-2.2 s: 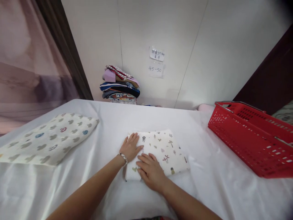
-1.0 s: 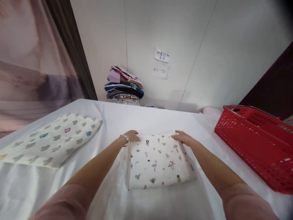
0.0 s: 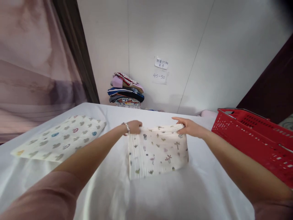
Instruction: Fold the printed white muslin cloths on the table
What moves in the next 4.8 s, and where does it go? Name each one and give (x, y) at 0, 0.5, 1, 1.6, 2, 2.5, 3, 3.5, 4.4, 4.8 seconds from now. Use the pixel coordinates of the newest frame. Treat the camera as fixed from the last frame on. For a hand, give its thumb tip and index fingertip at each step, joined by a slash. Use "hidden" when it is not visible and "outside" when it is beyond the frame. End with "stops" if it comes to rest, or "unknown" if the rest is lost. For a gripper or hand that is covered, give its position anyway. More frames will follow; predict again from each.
white muslin cloth with small plant and animal print: (158, 152) (155, 141) (155, 145) (155, 144) (155, 144) (155, 145) (156, 146) (154, 145) (153, 148) (156, 147)
left hand: (137, 131)/(141, 129) (137, 152)/(142, 149) (143, 162)/(144, 157) (145, 156)/(145, 158) (147, 157)/(148, 155) (147, 158)/(147, 160) (144, 163)/(146, 163) (133, 157)/(133, 157) stops
right hand: (178, 132)/(172, 118) (182, 148)/(173, 138) (180, 160)/(175, 152) (178, 153)/(175, 154) (178, 156)/(174, 155) (177, 157)/(174, 157) (177, 162)/(174, 158) (167, 162)/(164, 159) (151, 164)/(148, 160) (175, 146)/(179, 141)

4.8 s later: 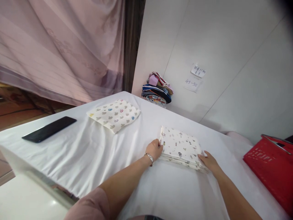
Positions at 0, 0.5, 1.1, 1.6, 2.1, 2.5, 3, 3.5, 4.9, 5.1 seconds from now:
white muslin cloth with small plant and animal print: (181, 147) (188, 159) (192, 156) (193, 155) (192, 154) (191, 154) (190, 154) (193, 155) (189, 152) (188, 152)
left hand: (161, 145)/(160, 146) (175, 168)/(178, 170) (164, 144)/(164, 139) (165, 141)/(167, 138) (165, 141)/(168, 137) (164, 139)/(167, 138) (165, 140)/(167, 136) (181, 164)/(183, 159) (191, 183)/(198, 179) (190, 182)/(198, 178)
right hand: (199, 154)/(203, 151) (203, 151)/(202, 146) (184, 179)/(181, 166) (188, 182)/(179, 171) (184, 183)/(180, 172) (186, 186)/(179, 174) (186, 185)/(179, 173) (189, 190)/(181, 177) (208, 165)/(212, 170) (211, 161)/(213, 167)

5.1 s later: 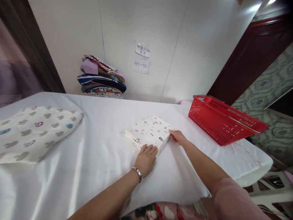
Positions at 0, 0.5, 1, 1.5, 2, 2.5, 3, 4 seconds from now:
left hand: (155, 157)/(160, 150) (154, 157)/(160, 151) (155, 158)/(160, 151) (155, 159)/(160, 153) (158, 159)/(159, 153) (125, 136)/(126, 130) (124, 133)/(127, 130) (152, 152)/(151, 142)
right hand: (168, 131)/(171, 134) (171, 130)/(172, 133) (173, 129)/(174, 131) (162, 133)/(163, 128) (153, 137)/(154, 130) stops

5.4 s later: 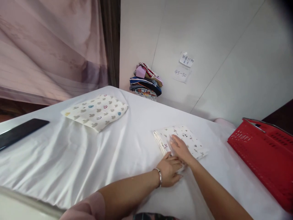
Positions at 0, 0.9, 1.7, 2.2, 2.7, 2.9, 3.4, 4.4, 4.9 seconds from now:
white muslin cloth with small plant and animal print: (179, 144) (181, 146) (181, 147) (183, 146) (184, 147) stops
left hand: (182, 177)/(184, 169) (155, 134)/(156, 130) (154, 134)/(156, 130) (154, 136)/(157, 129) (159, 140)/(164, 139) (159, 139)/(163, 139) (159, 139)/(160, 137) (167, 153)/(166, 153) (169, 150)/(167, 153)
right hand: (173, 141)/(173, 135) (171, 167)/(166, 155) (174, 170)/(166, 157) (173, 169)/(166, 157) (173, 162)/(171, 157) (169, 158)/(172, 159) (172, 157)/(171, 158) (175, 155)/(172, 157) (176, 155)/(173, 155)

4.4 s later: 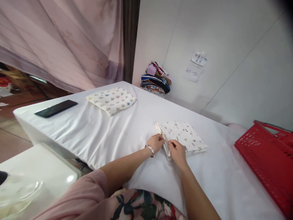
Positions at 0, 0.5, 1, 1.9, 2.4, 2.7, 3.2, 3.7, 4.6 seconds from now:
left hand: (164, 141)/(164, 141) (166, 139)/(165, 141) (163, 132)/(159, 128) (160, 129)/(161, 132) (164, 132)/(164, 136) (166, 140)/(164, 142) (167, 139)/(165, 141) (165, 139)/(162, 142) (165, 140)/(161, 142)
right hand: (170, 142)/(168, 144) (171, 142)/(169, 143) (171, 143)/(169, 143) (172, 142)/(170, 143) (165, 146)/(165, 142) (166, 144)/(167, 142) (166, 145)/(167, 141) (171, 143)/(168, 143) (171, 143)/(169, 142)

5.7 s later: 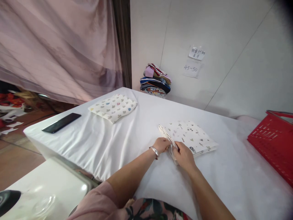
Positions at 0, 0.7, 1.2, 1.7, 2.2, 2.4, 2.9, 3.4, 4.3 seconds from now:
white muslin cloth with small plant and animal print: (188, 139) (186, 139) (185, 138) (185, 139) (183, 138) (183, 137) (182, 136) (181, 139) (179, 139)
left hand: (171, 142)/(168, 146) (171, 143)/(168, 147) (168, 145)/(169, 150) (158, 129)/(159, 123) (157, 127)/(161, 126) (159, 127)/(164, 124) unknown
right hand: (175, 148)/(173, 145) (178, 147)/(175, 141) (173, 154)/(171, 145) (175, 160)/(172, 147) (180, 163)/(170, 150) (177, 162)/(169, 152) (179, 151)/(176, 139) (185, 138)/(185, 131) (197, 125)/(198, 125)

